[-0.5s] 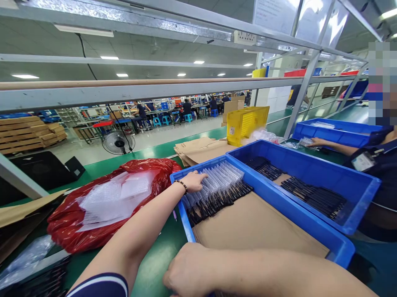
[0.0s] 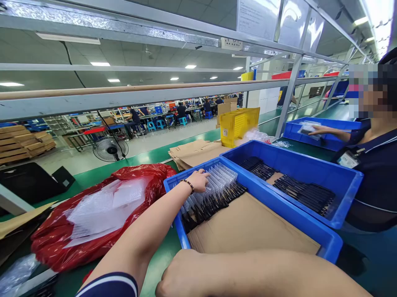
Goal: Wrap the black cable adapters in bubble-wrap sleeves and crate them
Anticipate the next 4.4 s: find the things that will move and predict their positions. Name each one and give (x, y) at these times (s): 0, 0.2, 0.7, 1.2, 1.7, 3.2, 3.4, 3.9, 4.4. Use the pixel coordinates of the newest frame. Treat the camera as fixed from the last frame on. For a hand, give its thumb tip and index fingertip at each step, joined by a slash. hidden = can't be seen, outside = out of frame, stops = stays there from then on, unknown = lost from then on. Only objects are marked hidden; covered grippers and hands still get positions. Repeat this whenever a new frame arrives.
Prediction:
bubble-wrapped cable adapter: outside outside outside outside outside outside (161, 250) (171, 249) (181, 248)
green utility knife: (143, 260) (143, 260) (143, 260) (143, 260) (143, 260) (143, 260) (143, 260) (143, 260) (150, 280)
left hand: (203, 187)/(204, 190) (206, 184)/(212, 182) (216, 180)/(219, 178) (218, 179)/(223, 178) (152, 200)/(162, 195) outside outside outside outside
right hand: outside (173, 296)/outside (173, 296)/outside outside outside (145, 282)/(151, 280) (167, 249)/(170, 246) (149, 247)/(154, 243) (135, 269)/(142, 262)

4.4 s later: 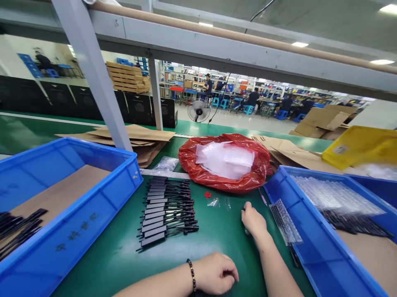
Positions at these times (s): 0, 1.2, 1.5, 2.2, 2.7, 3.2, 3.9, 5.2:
green utility knife: (246, 224) (232, 228) (218, 238) hidden hidden hidden hidden hidden
black cable adapter: (155, 239) (207, 214) (207, 213) (215, 220) (216, 222) (216, 223) (217, 224) (219, 212)
left hand: (230, 281)/(239, 288) (212, 200)/(207, 202) (209, 202)/(206, 203) (210, 206)/(220, 219) (211, 209)/(222, 226) (212, 208)/(221, 224) (212, 208)/(221, 223) (224, 220)/(222, 218)
right hand: (244, 211)/(245, 209) (221, 227)/(223, 234) (211, 237)/(215, 245) (233, 212)/(228, 212) (225, 211)/(223, 219) (224, 211)/(223, 219) (222, 210)/(225, 223) (225, 176)/(223, 176)

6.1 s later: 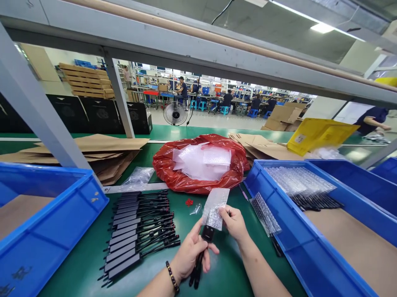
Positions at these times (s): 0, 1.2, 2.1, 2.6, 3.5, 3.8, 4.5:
green utility knife: hidden (221, 229) hidden hidden hidden (297, 234) (182, 231)
black cable adapter: (208, 233) (206, 238) (220, 243) (269, 237) (267, 236) (268, 237) (264, 220)
bubble-wrap sleeve: (215, 208) (209, 228) (213, 228) (259, 210) (257, 209) (258, 210) (262, 214)
left hand: (211, 240)/(206, 217) (211, 240)/(213, 231) (214, 241)/(214, 234) (214, 238)/(214, 240) stops
right hand: (219, 208)/(223, 219) (211, 234)/(215, 238) (218, 231)/(223, 241) (263, 214)/(262, 215) (263, 212)/(261, 212) (265, 211)/(265, 211) (153, 256)/(153, 258)

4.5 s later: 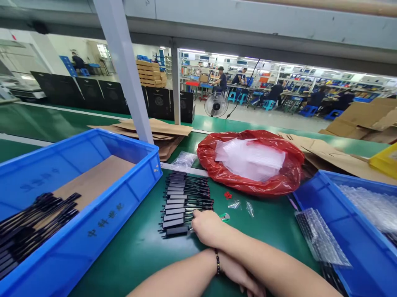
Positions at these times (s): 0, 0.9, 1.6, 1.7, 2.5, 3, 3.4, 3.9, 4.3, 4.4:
green utility knife: (224, 217) (257, 240) hidden hidden hidden hidden hidden (286, 229) hidden hidden
black cable adapter: (178, 230) (241, 220) (247, 227) (247, 227) (246, 226) (244, 226) (244, 226) (240, 218) (242, 212) (242, 212)
right hand: (199, 228)/(198, 230) (246, 238)/(253, 241) (256, 218)/(254, 228) (255, 218)/(254, 228) (258, 217)/(263, 235) (251, 215)/(252, 228) (249, 214)/(253, 229) (250, 204)/(255, 209) (265, 173)/(263, 172) (267, 170)/(263, 169)

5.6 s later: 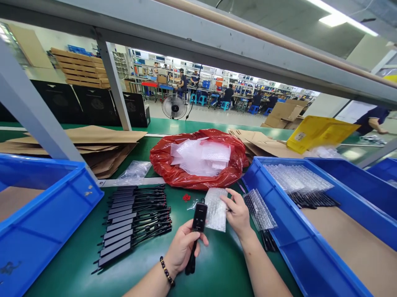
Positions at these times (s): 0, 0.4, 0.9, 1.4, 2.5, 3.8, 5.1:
green utility knife: hidden (230, 219) (225, 228) hidden hidden hidden hidden
black cable adapter: (199, 220) (210, 233) (206, 228) (202, 228) (202, 236) (257, 223) (255, 218)
bubble-wrap sleeve: (216, 209) (229, 191) (212, 201) (207, 208) (205, 232) (251, 211) (247, 211)
black cable adapter: (116, 254) (116, 254) (116, 254) (116, 254) (116, 254) (116, 254) (188, 211)
left hand: (203, 232)/(206, 224) (210, 246)/(210, 242) (209, 237)/(206, 217) (207, 229)/(205, 229) (212, 242)/(212, 233) (210, 235)/(209, 240) (195, 221)/(200, 226)
right hand: (228, 204)/(222, 197) (231, 194)/(231, 199) (215, 209)/(214, 213) (211, 212)/(213, 221) (208, 213)/(212, 225) (251, 199)/(257, 205) (200, 220)/(204, 225)

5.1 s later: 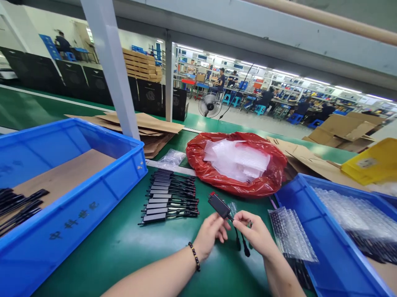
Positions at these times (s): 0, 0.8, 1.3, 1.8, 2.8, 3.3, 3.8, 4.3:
green utility knife: hidden (240, 232) hidden hidden hidden hidden (259, 227) (259, 234)
black cable adapter: (220, 207) (220, 217) (227, 226) (227, 227) (225, 212) (230, 219) (227, 215) (238, 226)
bubble-wrap sleeve: hidden hidden hidden hidden (252, 173) (272, 161) (246, 206) (257, 201)
left hand: (227, 219)/(230, 225) (216, 207)/(226, 212) (224, 214)/(232, 228) (224, 215)/(232, 230) (230, 224)/(229, 220) (232, 232)/(233, 226) (230, 227)/(232, 221) (237, 238)/(239, 238)
right hand: (233, 220)/(236, 226) (229, 232)/(234, 233) (237, 216)/(236, 226) (235, 214)/(237, 229) (256, 181)/(255, 182) (279, 156)/(278, 158) (258, 199)/(254, 202) (259, 203)/(259, 210)

